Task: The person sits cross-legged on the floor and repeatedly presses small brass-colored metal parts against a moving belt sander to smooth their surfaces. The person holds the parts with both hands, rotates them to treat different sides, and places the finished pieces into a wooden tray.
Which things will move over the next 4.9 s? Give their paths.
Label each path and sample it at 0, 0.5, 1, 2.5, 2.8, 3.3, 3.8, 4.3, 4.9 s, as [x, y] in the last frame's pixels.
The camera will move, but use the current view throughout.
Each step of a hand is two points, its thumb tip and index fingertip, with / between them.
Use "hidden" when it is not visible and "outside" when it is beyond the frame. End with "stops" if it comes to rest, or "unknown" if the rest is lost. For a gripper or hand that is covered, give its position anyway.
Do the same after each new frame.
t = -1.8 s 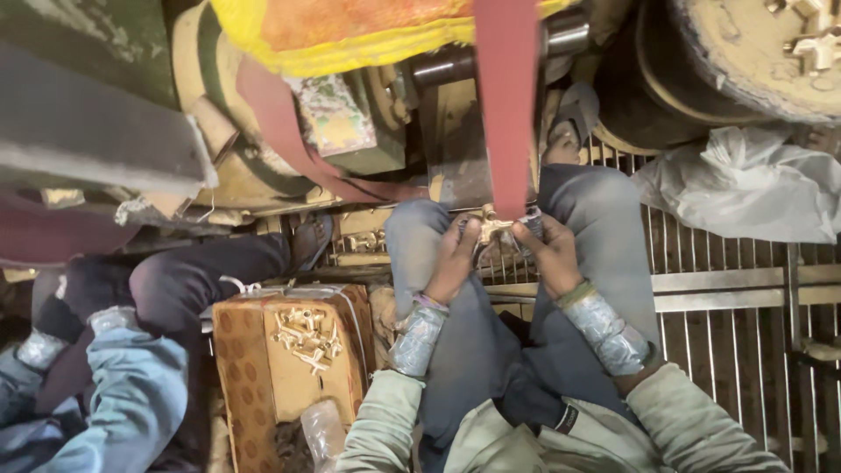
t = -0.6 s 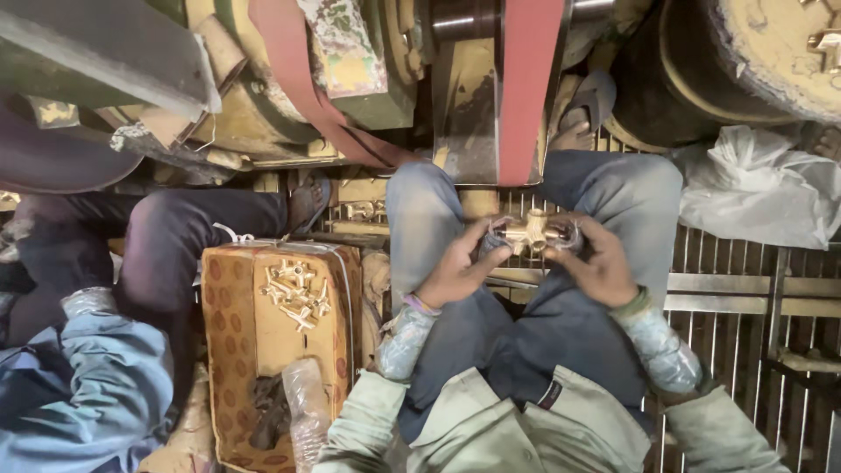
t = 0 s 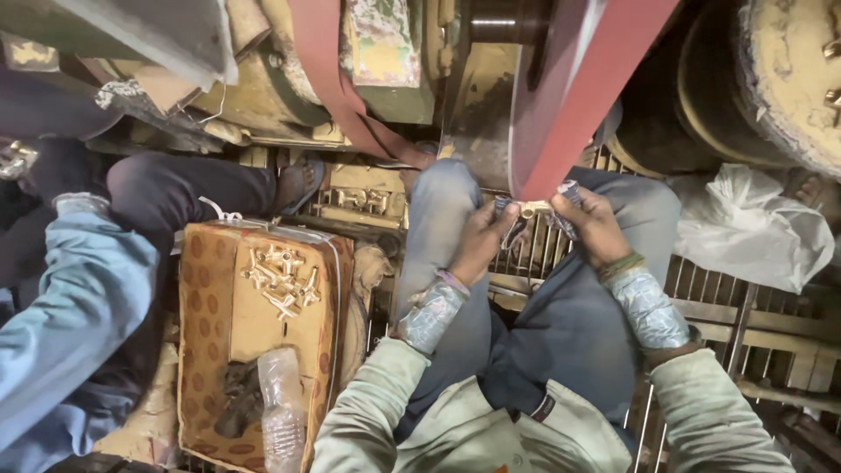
brass tap fitting: [532, 208] [524, 225] [523, 208] [516, 201] [516, 205] [505, 222] [510, 281] [513, 273] [517, 208]
small grey cloth pad: [503, 210] [489, 221] [492, 210] [482, 198] [493, 203] [491, 233] [453, 274] [472, 253] [479, 211]
small grey cloth pad: [566, 201] [562, 232] [559, 206] [547, 218] [532, 223] [521, 236] [540, 290] [553, 284] [546, 207]
left hand: [513, 206]/[523, 213] [500, 219]/[509, 219] [501, 212]/[509, 210] [492, 197]/[501, 193] [504, 205]/[500, 197] [504, 240]/[493, 214] [467, 280]/[472, 266] [485, 254]/[488, 250] [485, 208]/[492, 205]
right hand: [558, 198]/[546, 192] [558, 237]/[550, 225] [555, 212]/[552, 204] [548, 211]/[544, 204] [547, 207]/[539, 199] [538, 225]/[514, 226] [521, 304]/[526, 289] [542, 299]/[544, 265] [533, 218]/[527, 196]

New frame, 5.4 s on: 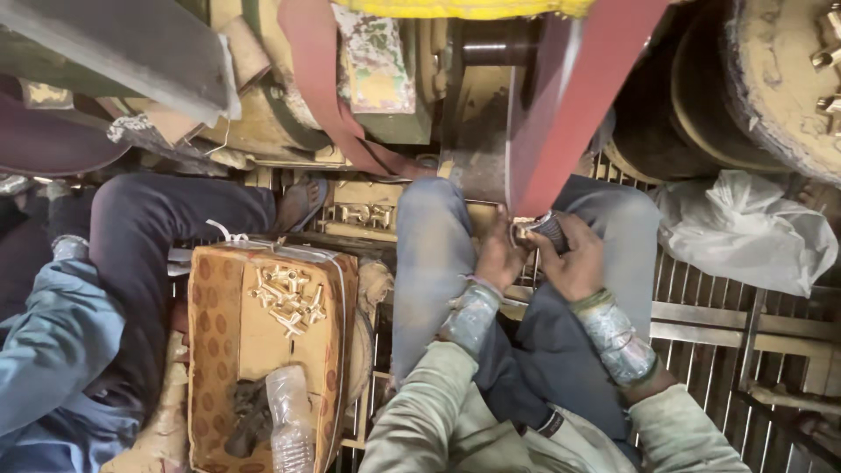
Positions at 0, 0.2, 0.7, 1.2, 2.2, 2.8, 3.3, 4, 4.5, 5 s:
brass tap fitting: [524, 227] [532, 230] [505, 247] [506, 222] [496, 248] [497, 221] [491, 270] [522, 269] [526, 264] [490, 239]
small grey cloth pad: [470, 235] [469, 238] [465, 243] [466, 217] [453, 252] [464, 218] [452, 281] [485, 267] [487, 264] [457, 232]
small grey cloth pad: [549, 230] [556, 230] [537, 255] [532, 236] [527, 254] [523, 235] [519, 284] [555, 270] [557, 264] [521, 256]
left hand: [497, 208]/[519, 206] [510, 207]/[529, 200] [464, 240]/[479, 231] [478, 218]/[482, 213] [464, 258]/[468, 238] [472, 211]/[472, 224] [458, 274]/[463, 279] [496, 275]/[498, 258] [497, 273]/[493, 254] [463, 232]/[474, 232]
right hand: [531, 233]/[548, 216] [537, 231]/[553, 214] [525, 265]/[525, 244] [528, 234]/[521, 222] [517, 262]/[515, 242] [517, 227]/[507, 223] [508, 294]/[511, 268] [545, 280]/[544, 258] [544, 277]/[545, 254] [513, 259]/[515, 246]

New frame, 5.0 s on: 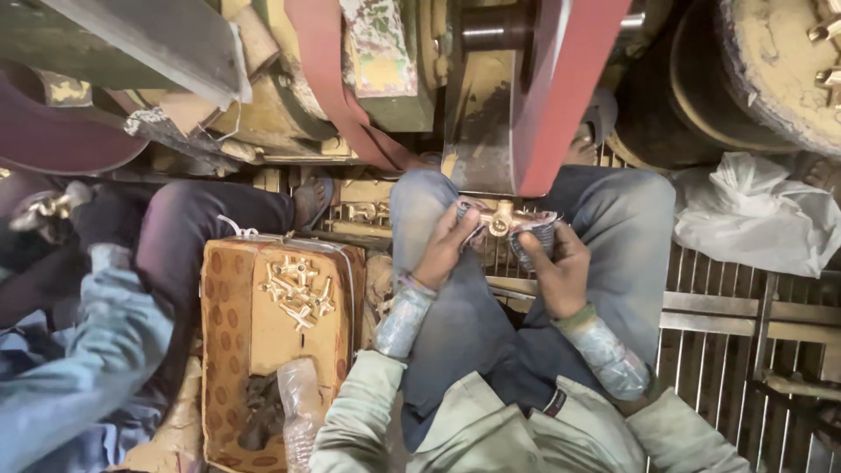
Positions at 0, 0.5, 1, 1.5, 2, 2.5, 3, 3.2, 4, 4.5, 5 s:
brass tap fitting: [502, 219] [510, 203] [500, 211] [500, 207] [499, 207] [483, 252] [484, 288] [499, 292] [530, 212] [532, 208] [535, 201]
small grey cloth pad: [469, 213] [478, 196] [467, 208] [468, 205] [473, 200] [452, 239] [460, 256] [481, 259] [498, 217] [504, 212] [507, 207]
small grey cloth pad: [534, 235] [533, 222] [528, 228] [530, 223] [530, 220] [519, 279] [531, 302] [524, 301] [561, 216] [556, 208] [563, 205]
left hand: [475, 212]/[486, 213] [491, 196]/[493, 193] [481, 206]/[486, 199] [476, 203]/[482, 205] [486, 193]/[487, 198] [456, 236]/[472, 233] [467, 255]/[484, 261] [490, 258]/[505, 262] [512, 226]/[514, 212] [521, 217]/[519, 206] [524, 210]/[520, 203]
right hand: [525, 239]/[528, 226] [532, 216]/[531, 202] [523, 223]/[522, 210] [521, 223]/[524, 211] [523, 213]/[525, 206] [502, 289]/[515, 264] [547, 292]/[518, 285] [531, 296]/[508, 295] [543, 227]/[548, 201] [548, 217]/[541, 204] [565, 188]/[556, 205]

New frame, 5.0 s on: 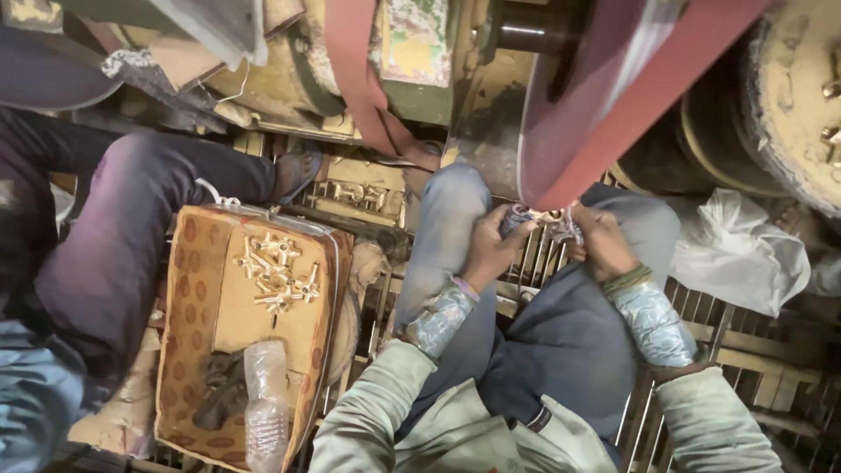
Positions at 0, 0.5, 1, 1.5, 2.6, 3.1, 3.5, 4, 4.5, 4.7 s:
brass tap fitting: [544, 215] [549, 218] [546, 265] [534, 282] [508, 298] [509, 278] [513, 294] [507, 322] [521, 297] [532, 295]
small grey cloth pad: [515, 218] [516, 223] [494, 285] [498, 301] [482, 281] [472, 276] [476, 305] [490, 289] [495, 286] [508, 287]
small grey cloth pad: [570, 223] [579, 219] [553, 292] [543, 301] [538, 310] [529, 309] [544, 312] [541, 310] [546, 305] [560, 295]
left hand: [533, 224]/[529, 215] [530, 226]/[524, 215] [498, 297]/[502, 270] [511, 316]/[500, 279] [480, 274]/[500, 277] [485, 279]/[486, 262] [489, 319]/[491, 294] [499, 306]/[509, 290] [510, 294]/[512, 272] [519, 306]/[523, 271]
right hand: [574, 207]/[563, 223] [580, 202]/[575, 221] [555, 293]/[548, 261] [523, 307]/[532, 289] [555, 298]/[526, 297] [536, 311]/[520, 294] [525, 314]/[530, 295] [534, 320]/[527, 296] [531, 321]/[535, 293] [543, 314]/[551, 284]

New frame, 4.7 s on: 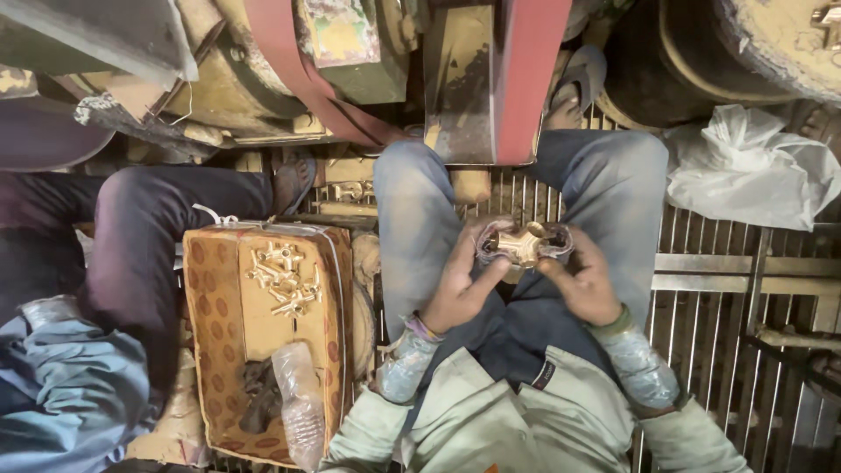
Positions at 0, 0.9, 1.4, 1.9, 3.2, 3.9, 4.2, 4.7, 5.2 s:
brass tap fitting: [522, 247] [521, 175] [520, 169] [537, 205] [512, 226] [491, 292] [504, 296] [501, 266] [486, 199]
small grey cloth pad: [490, 243] [495, 179] [494, 176] [495, 213] [459, 263] [458, 290] [477, 281] [463, 267] [449, 192]
small grey cloth pad: [555, 242] [554, 158] [554, 160] [566, 197] [544, 240] [528, 260] [533, 282] [540, 264] [516, 215]
left hand: [504, 259]/[504, 223] [507, 183]/[510, 170] [505, 176]/[508, 164] [500, 214]/[510, 204] [471, 276]/[469, 254] [471, 303]/[469, 284] [489, 296]/[490, 276] [459, 270]/[478, 253] [454, 185]/[467, 186]
right hand: [540, 264]/[544, 233] [541, 177]/[538, 163] [545, 163]/[532, 150] [560, 208]/[551, 191] [521, 254]/[534, 225] [530, 287]/[525, 248] [519, 297]/[523, 267] [523, 271]/[528, 255] [508, 217]/[509, 200]

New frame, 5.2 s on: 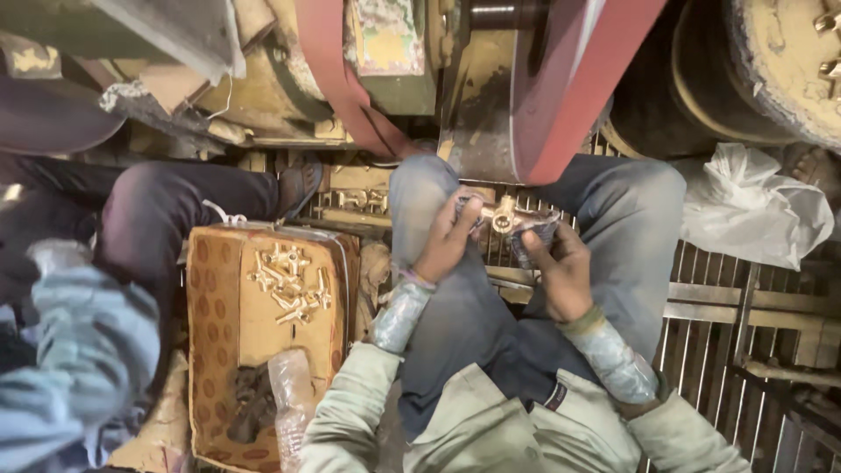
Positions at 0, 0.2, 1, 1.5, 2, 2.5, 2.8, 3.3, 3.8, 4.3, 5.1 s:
brass tap fitting: [506, 217] [506, 196] [499, 193] [495, 234] [496, 207] [504, 190] [498, 198] [485, 253] [498, 243] [500, 198] [499, 181]
small grey cloth pad: [470, 208] [472, 186] [476, 188] [456, 225] [464, 200] [474, 187] [467, 202] [451, 236] [455, 233] [467, 193] [470, 174]
small grey cloth pad: [535, 234] [531, 216] [512, 217] [531, 245] [526, 222] [530, 209] [528, 222] [524, 280] [528, 260] [527, 211] [528, 196]
left hand: [476, 201]/[488, 204] [481, 182]/[487, 190] [489, 186]/[486, 178] [466, 231]/[473, 215] [473, 198]/[483, 193] [485, 179]/[492, 178] [474, 187]/[482, 194] [457, 235]/[470, 227] [467, 232]/[478, 221] [476, 190]/[482, 191] [486, 169]/[489, 176]
right hand: [528, 235]/[528, 218] [527, 214]/[525, 202] [518, 205]/[515, 190] [520, 253]/[522, 228] [519, 223]/[521, 207] [526, 200]/[524, 194] [518, 217]/[522, 217] [501, 279]/[516, 257] [516, 263]/[519, 240] [520, 213]/[521, 200] [527, 189]/[523, 184]

